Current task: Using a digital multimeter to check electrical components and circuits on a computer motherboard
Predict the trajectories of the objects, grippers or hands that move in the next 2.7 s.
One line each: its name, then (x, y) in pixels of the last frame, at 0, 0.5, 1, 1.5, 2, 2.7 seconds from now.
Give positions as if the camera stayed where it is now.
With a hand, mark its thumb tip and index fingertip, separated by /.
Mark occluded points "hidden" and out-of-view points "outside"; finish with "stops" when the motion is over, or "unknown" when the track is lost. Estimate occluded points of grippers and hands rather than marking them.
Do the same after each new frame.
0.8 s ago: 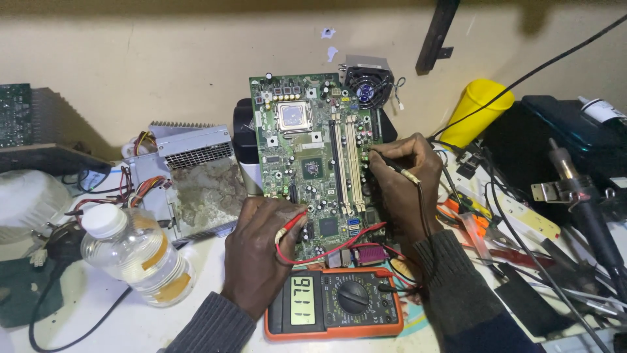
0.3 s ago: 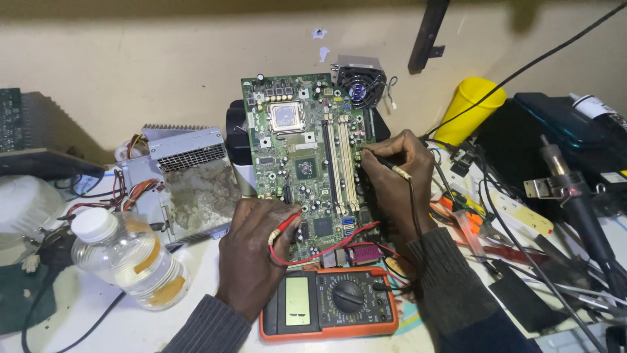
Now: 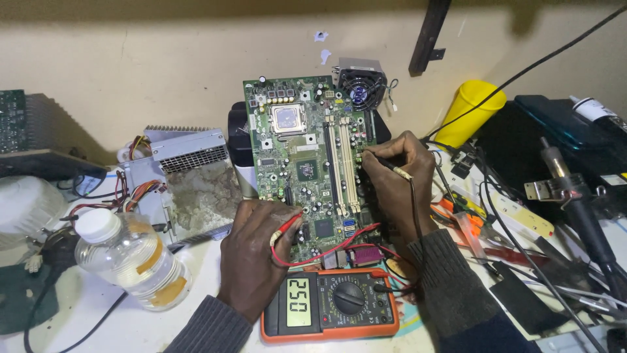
black multimeter probe: (391, 167) (391, 166) (392, 168) (407, 110) (390, 97) (386, 98)
left hand: (293, 225)/(300, 211) (293, 225)/(300, 211) (293, 225)/(300, 212) (295, 225)/(303, 212) (317, 246)/(299, 212) (295, 223)/(302, 211)
right hand: (369, 153)/(378, 159) (369, 151)/(378, 157) (368, 154)/(381, 159) (380, 98)/(387, 94) (368, 97)/(368, 104) (365, 98)/(365, 106)

